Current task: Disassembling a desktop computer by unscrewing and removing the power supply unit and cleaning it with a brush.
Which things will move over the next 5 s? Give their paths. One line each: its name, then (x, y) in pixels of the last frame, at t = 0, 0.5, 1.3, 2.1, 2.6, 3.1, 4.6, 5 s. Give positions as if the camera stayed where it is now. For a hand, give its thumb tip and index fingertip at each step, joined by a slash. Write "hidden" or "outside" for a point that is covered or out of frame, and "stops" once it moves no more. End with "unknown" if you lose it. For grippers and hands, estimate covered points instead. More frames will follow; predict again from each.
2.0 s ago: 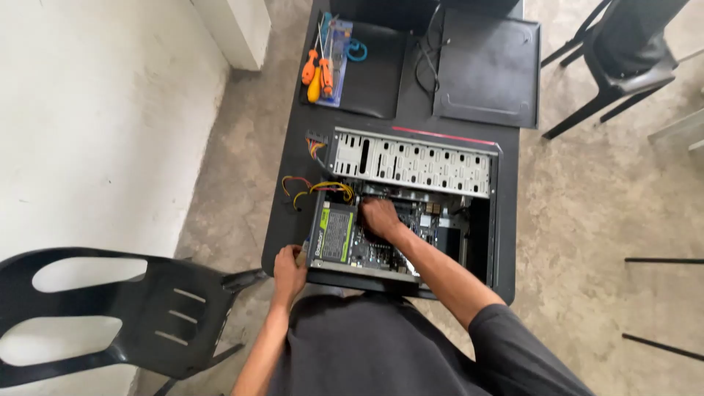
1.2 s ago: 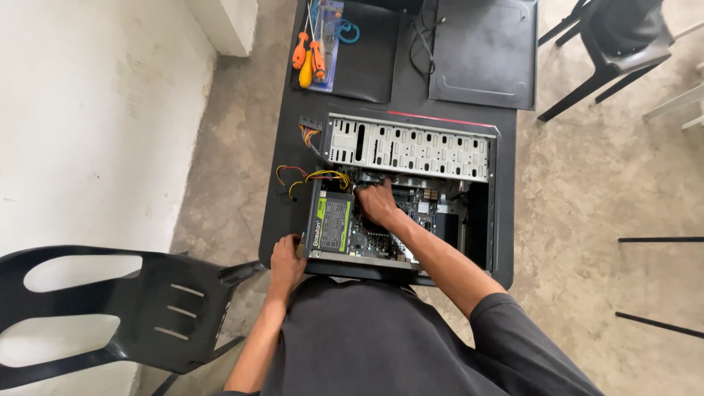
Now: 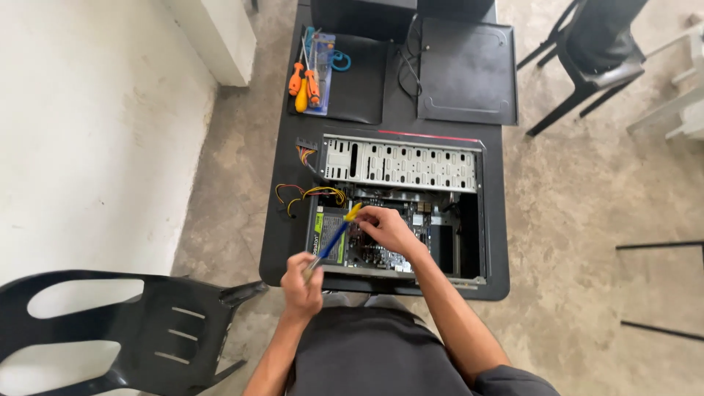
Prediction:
blue and yellow paintbrush: (331, 242) (269, 200) hidden hidden hidden (298, 279) stops
yellow screwdriver with black collar: hidden hidden hidden hidden (506, 175) (471, 158) hidden hidden
left hand: (320, 268)/(315, 259) (277, 230)/(269, 225) (291, 204)/(292, 192) (296, 238)/(299, 231) (288, 176)/(272, 166) (467, 162)/(468, 171) (475, 169)/(475, 165) (472, 172)/(471, 162)
right hand: (361, 227)/(353, 220) (412, 238)/(399, 226) (487, 248)/(501, 235) (469, 256)/(470, 244) (507, 178)/(509, 170) (474, 154)/(477, 150) (457, 162)/(477, 151) (466, 161)/(482, 148)

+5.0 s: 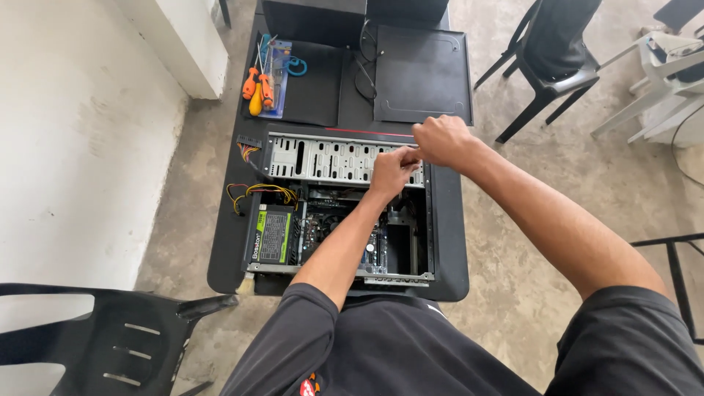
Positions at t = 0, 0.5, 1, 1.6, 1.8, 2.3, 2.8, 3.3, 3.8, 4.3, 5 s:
yellow screwdriver with black collar: hidden (418, 154) (418, 159) (419, 157) (420, 157) (422, 155) (451, 135) hidden hidden hidden hidden
left hand: (421, 168)/(418, 157) (423, 165)/(416, 154) (412, 171)/(409, 168) (412, 168)/(407, 168) (411, 168)/(406, 166) (409, 168)/(404, 163) (407, 158)/(401, 159) (389, 202)/(390, 203) (416, 205)/(409, 207) (429, 238)/(419, 227) (407, 198)/(399, 196)
right hand: (411, 155)/(426, 141) (416, 150)/(429, 143) (412, 148)/(436, 146) (423, 147)/(413, 133) (419, 142)/(428, 139) (427, 147)/(425, 138) (463, 135)/(473, 141) (435, 251)/(438, 249) (441, 201)/(443, 207) (423, 229)/(421, 234) (422, 232)/(420, 234)

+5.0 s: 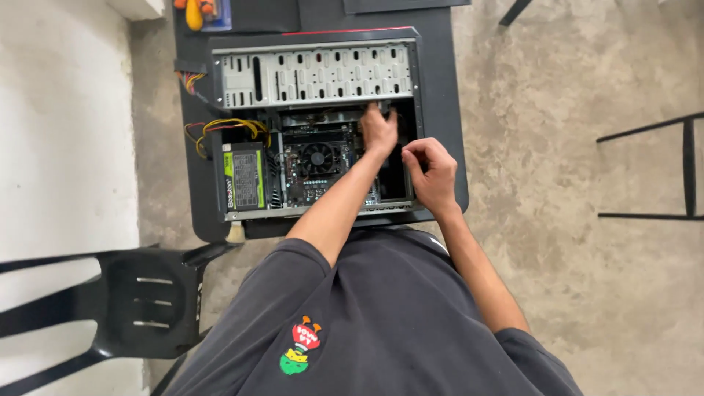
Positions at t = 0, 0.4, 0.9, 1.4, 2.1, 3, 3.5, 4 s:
hard disk drive: (384, 109) (378, 119) (381, 131) (377, 51) outside outside stops
left hand: (392, 109)/(383, 108) (382, 136)/(370, 109) (373, 163)/(378, 136) (359, 70)/(354, 51) outside outside (263, 205)/(266, 207) (228, 167)/(204, 155)
right hand: (407, 148)/(405, 151) (401, 143)/(399, 149) (415, 134)/(412, 138) (432, 126)/(427, 128) (400, 145)/(403, 147) outside outside (434, 62)/(433, 60)

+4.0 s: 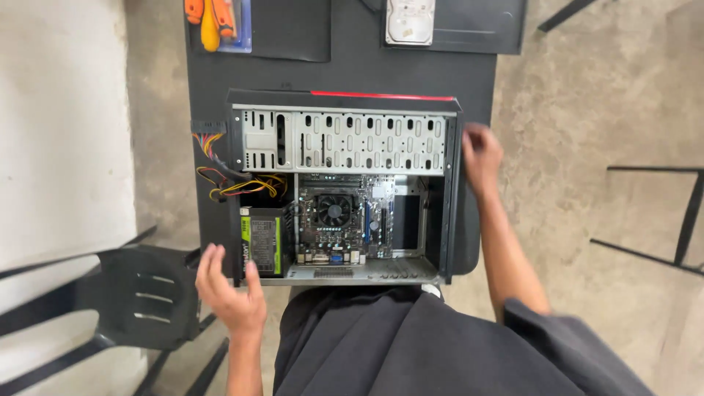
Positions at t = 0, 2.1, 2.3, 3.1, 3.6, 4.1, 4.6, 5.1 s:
left hand: (245, 262)/(221, 249) (282, 200)/(285, 182) (277, 206)/(278, 191) (269, 214)/(271, 202) (271, 210)/(273, 204) (253, 295)/(253, 279) (254, 286)/(261, 278) (258, 272)/(268, 268)
right hand: (465, 134)/(464, 130) (263, 325)/(256, 323) (254, 328)/(247, 327) (254, 323)/(245, 314) (244, 322)/(259, 312) (254, 313)/(251, 306) (238, 334)/(238, 322) (243, 328)/(259, 321)

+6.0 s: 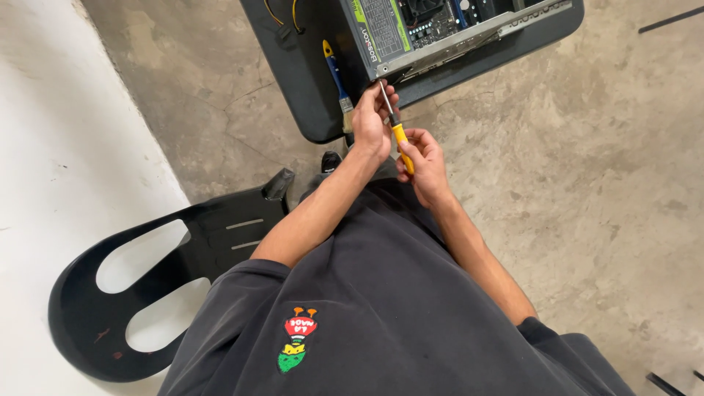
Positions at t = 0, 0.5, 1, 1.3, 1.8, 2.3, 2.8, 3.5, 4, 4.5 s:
yellow screwdriver with black collar: (396, 125) (394, 128) (411, 136) (443, 147) (454, 140) (468, 150) (467, 147) (466, 153) (470, 147) (461, 132)
left hand: (378, 84)/(384, 82) (378, 83)/(384, 82) (378, 83)/(385, 82) (382, 88)/(393, 85) (384, 84)/(387, 85) (380, 92)/(388, 92) (386, 92)/(396, 95) outside outside outside
right hand: (402, 139)/(403, 134) (400, 141)/(399, 133) (416, 149)/(416, 141) (445, 159)/(446, 154) (456, 153)/(456, 150) (470, 164)/(469, 161) (469, 160)/(469, 156) (470, 161)/(468, 163) (474, 154)/(472, 156) (464, 138)/(462, 141)

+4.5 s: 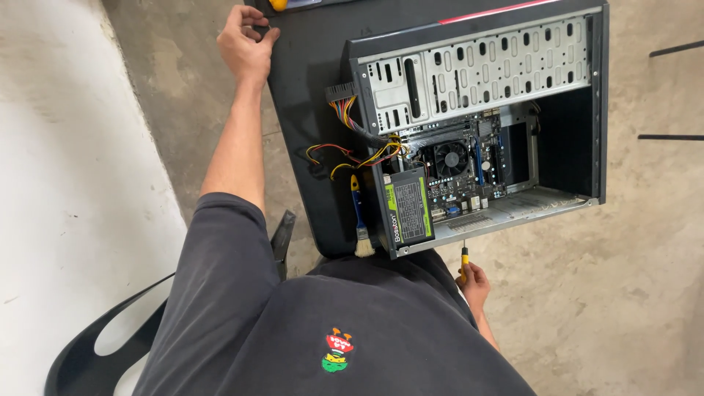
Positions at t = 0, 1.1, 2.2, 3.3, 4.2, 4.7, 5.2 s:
yellow screwdriver with black collar: (464, 255) (464, 256) (442, 263) (440, 274) (444, 272) (441, 276) (443, 278)
left hand: (277, 26)/(260, 21) (257, 26)/(257, 21) (363, 204)/(376, 206) (433, 252)/(442, 249) (438, 260)/(443, 251) (438, 263)/(444, 253) (444, 299)/(438, 296)
right hand: (466, 263)/(464, 264) (465, 264)/(463, 264) (447, 274)/(437, 266) (447, 282)/(431, 277) (451, 281)/(434, 276) (449, 283)/(434, 283) (434, 285)/(451, 279)

